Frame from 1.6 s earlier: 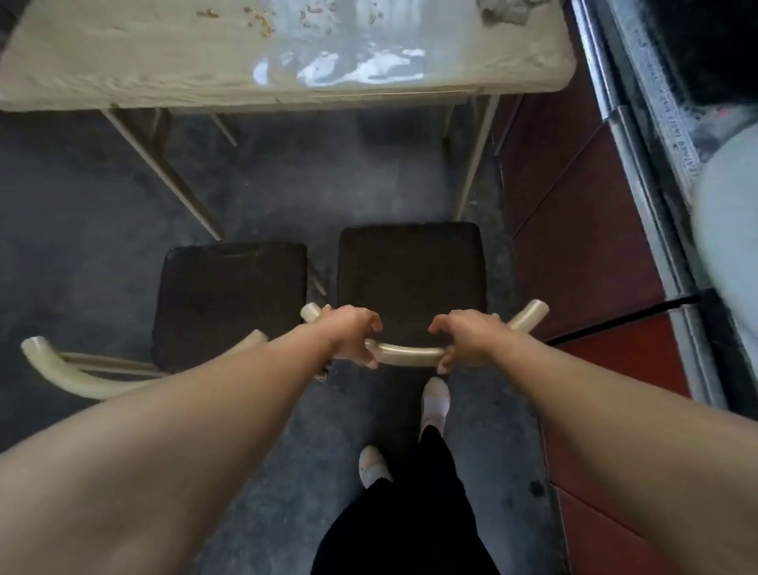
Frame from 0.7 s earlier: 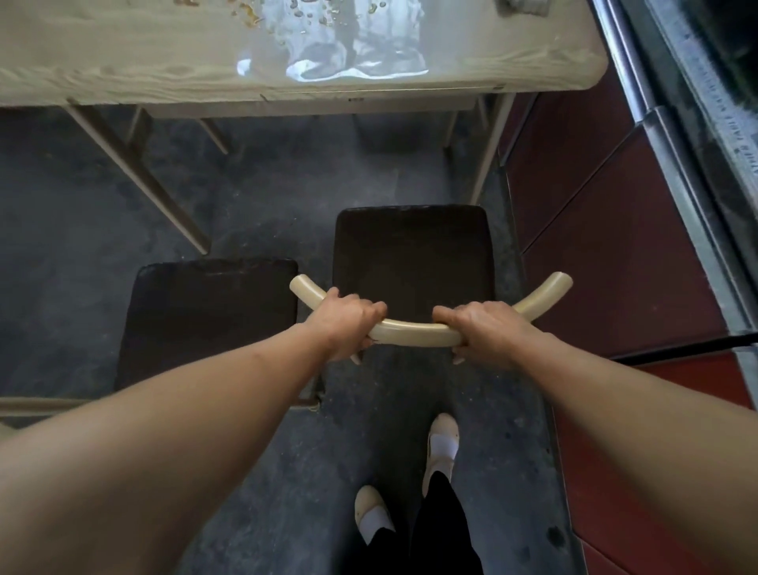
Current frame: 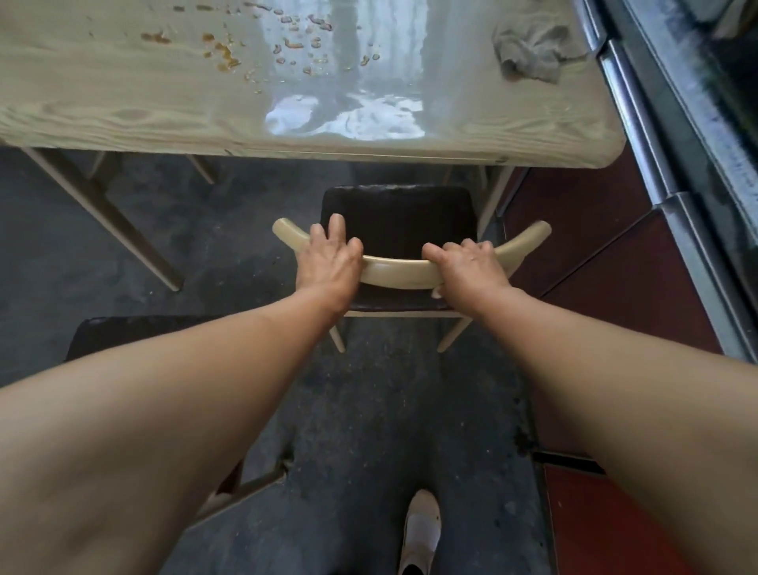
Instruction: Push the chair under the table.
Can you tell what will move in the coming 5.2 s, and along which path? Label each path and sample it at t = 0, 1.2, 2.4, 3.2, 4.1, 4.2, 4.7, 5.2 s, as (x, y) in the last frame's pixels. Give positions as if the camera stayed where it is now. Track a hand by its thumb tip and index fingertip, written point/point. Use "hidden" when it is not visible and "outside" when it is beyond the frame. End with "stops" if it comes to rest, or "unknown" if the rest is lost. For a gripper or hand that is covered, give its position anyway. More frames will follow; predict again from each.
wooden chair with dark seat: (400, 247) (399, 217) (377, 229) stops
wooden chair with dark seat: (130, 334) (130, 334) (130, 334) (130, 334) (54, 472) (59, 458) (105, 362) (138, 266)
left hand: (343, 266)/(347, 248) (362, 196)/(356, 203) (208, 325)/(195, 322) (11, 545)/(19, 538) outside outside outside outside
right hand: (437, 283)/(428, 255) (422, 196)/(431, 213) (231, 340)/(244, 346) outside outside outside outside/(39, 437) (48, 283)/(86, 292)

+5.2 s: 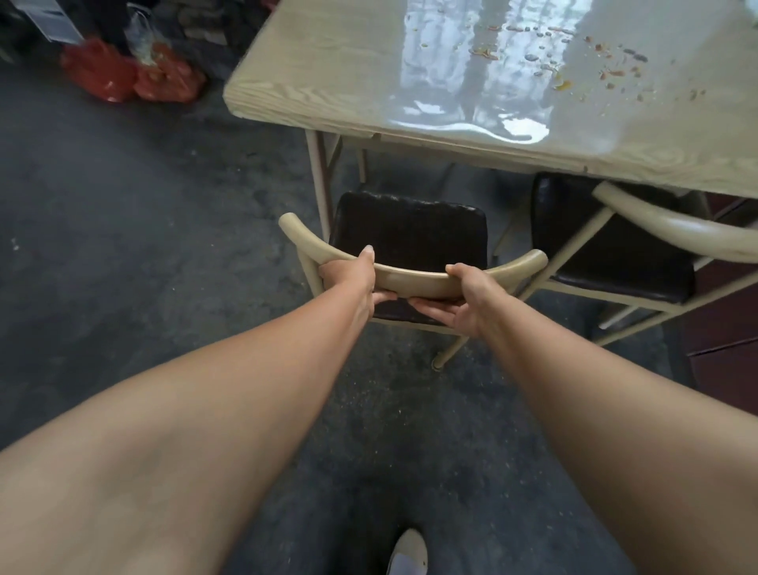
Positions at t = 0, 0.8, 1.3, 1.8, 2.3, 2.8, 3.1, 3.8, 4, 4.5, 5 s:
wooden chair with dark seat: (409, 258) (411, 219) (415, 227) (397, 230) (394, 253) (394, 253) (394, 253) hidden hidden hidden hidden
left hand: (375, 251)/(352, 267) (373, 152)/(353, 176) (374, 152)/(351, 177) (358, 132)/(356, 152) (263, 28)/(265, 43) outside outside outside outside outside outside
right hand: (438, 271)/(449, 282) (426, 177)/(431, 192) (430, 176)/(429, 195) (398, 167)/(408, 185) (284, 57)/(302, 84) outside outside outside outside outside outside

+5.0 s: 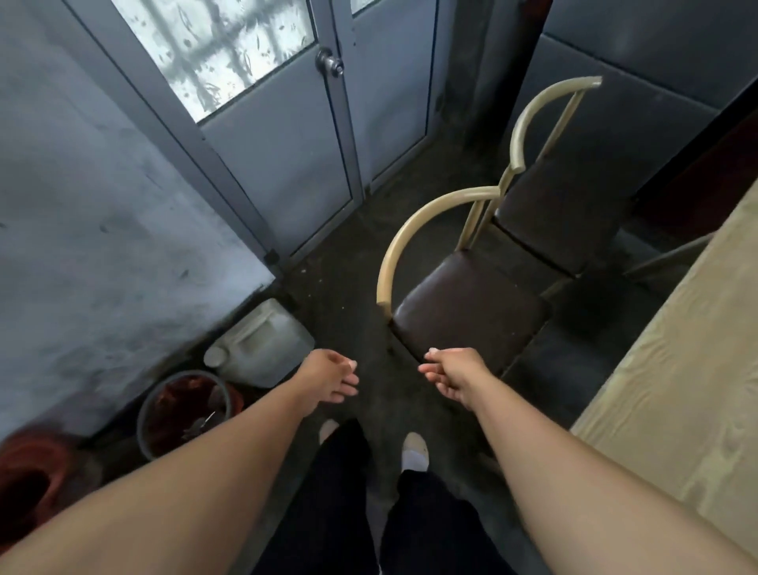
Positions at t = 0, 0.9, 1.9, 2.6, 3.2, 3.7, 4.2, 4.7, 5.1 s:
wooden chair with dark seat: (462, 302) (462, 302) (462, 302) (453, 285) (455, 292) (475, 310) (514, 339) (535, 363) (551, 381)
left hand: (354, 361)/(351, 366) (394, 214)/(391, 221) (462, 185)/(459, 187) (449, 195)/(446, 197) (449, 207)/(447, 204) (484, 223)/(480, 223) (527, 254)/(525, 248) (561, 281)/(558, 274) (594, 307)/(591, 299)
right hand: (432, 350)/(426, 357) (424, 256)/(416, 255) (437, 224)/(434, 226) (405, 233)/(389, 233) (418, 234)/(409, 242) (447, 256)/(433, 273) (490, 289)/(475, 306) (523, 317)/(505, 331) (557, 347)/(538, 362)

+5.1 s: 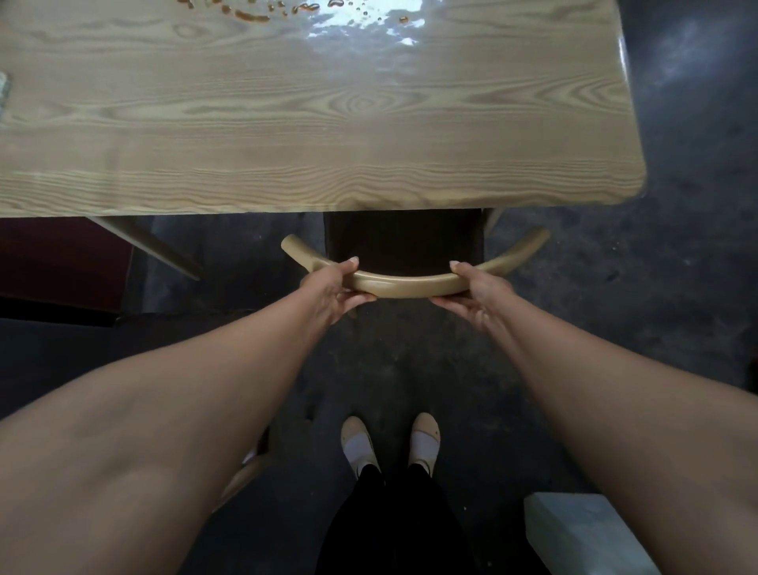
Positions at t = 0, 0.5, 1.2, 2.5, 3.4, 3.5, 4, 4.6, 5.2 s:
wooden chair with dark seat: (405, 258) (405, 244) (409, 243) (370, 249) stops
wooden chair with dark seat: (243, 468) (243, 468) (243, 468) (243, 468) (88, 457) (87, 445) (71, 384) (115, 266) (126, 255)
left hand: (364, 265)/(352, 274) (360, 225)/(355, 237) (355, 235)/(354, 243) outside/(13, 534) outside outside outside (33, 267)/(41, 280) (54, 235)/(71, 250)
right hand: (443, 269)/(458, 275) (441, 230)/(452, 245) (458, 232)/(457, 252) (117, 550)/(127, 534) (43, 556)/(78, 554) (37, 543)/(89, 534) (35, 431)/(92, 426) (104, 267)/(150, 279) (130, 241)/(156, 256)

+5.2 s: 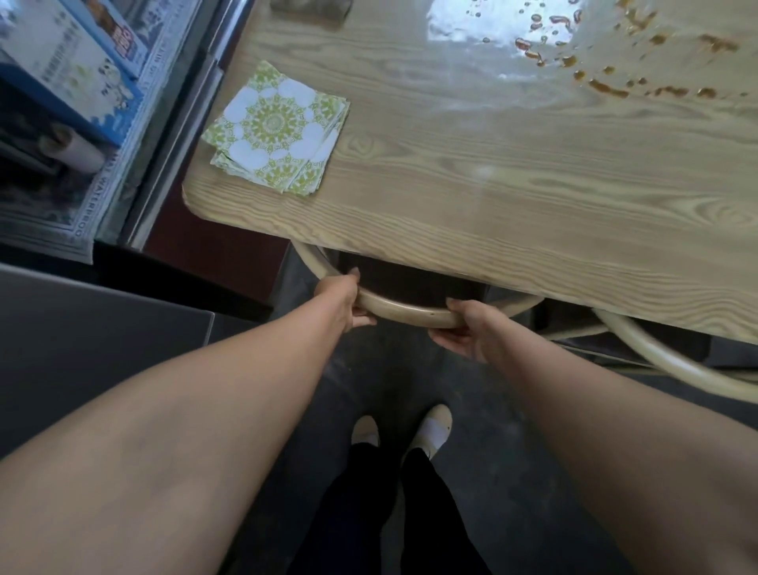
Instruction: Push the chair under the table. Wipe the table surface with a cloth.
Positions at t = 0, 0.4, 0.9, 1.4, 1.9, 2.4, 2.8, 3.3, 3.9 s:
brown cloth: (310, 8) (310, 8) (310, 8) (310, 8) (310, 8) (310, 8) (310, 8) outside outside
left hand: (363, 274)/(360, 286) (358, 283)/(356, 283) (353, 276)/(343, 286) (318, 232)/(321, 232) (351, 129)/(351, 130) (333, 28)/(331, 32) (308, 6)/(304, 9) (338, 1)/(334, 10) (368, 19)/(363, 2)
right hand: (440, 300)/(442, 313) (452, 303)/(460, 314) (454, 302)/(462, 325) (440, 256)/(433, 279) (465, 148)/(463, 158) (415, 51)/(411, 41) (361, 12)/outside outside outside

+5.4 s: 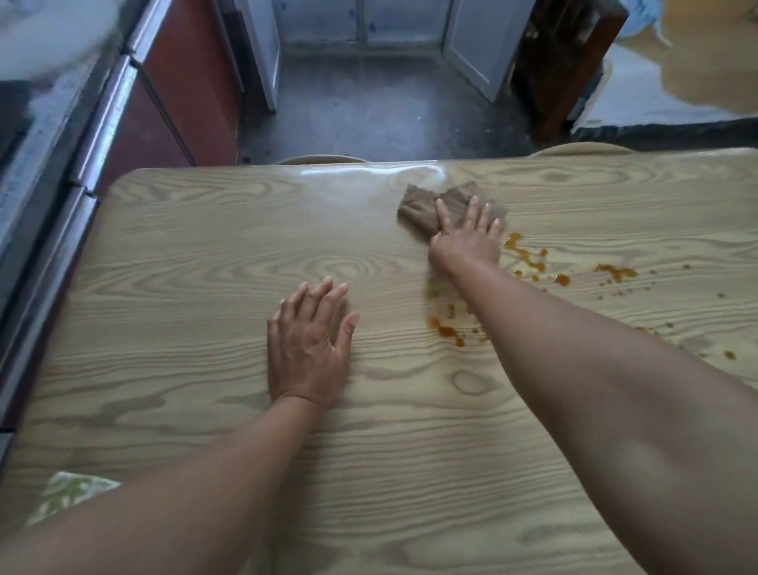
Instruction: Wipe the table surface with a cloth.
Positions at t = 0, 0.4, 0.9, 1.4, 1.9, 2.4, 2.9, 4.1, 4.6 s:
brown cloth: (450, 211) (407, 288) (485, 233) (454, 288) (527, 270) (459, 343) (574, 309) (589, 266) (634, 345)
left hand: (349, 316)/(339, 291) (353, 316)/(344, 295) (398, 308)/(385, 292) (422, 309)/(391, 294) (423, 313)/(396, 298) (405, 316)/(390, 294) (412, 314)/(396, 295) (554, 315)/(521, 297) (598, 333)/(558, 309)
right hand: (444, 229)/(442, 197) (395, 327)/(382, 279) (479, 254)/(472, 218) (447, 325)/(430, 277) (500, 286)/(509, 255) (433, 383)/(416, 334) (553, 326)/(562, 285) (573, 282)/(569, 243) (616, 379)/(597, 332)

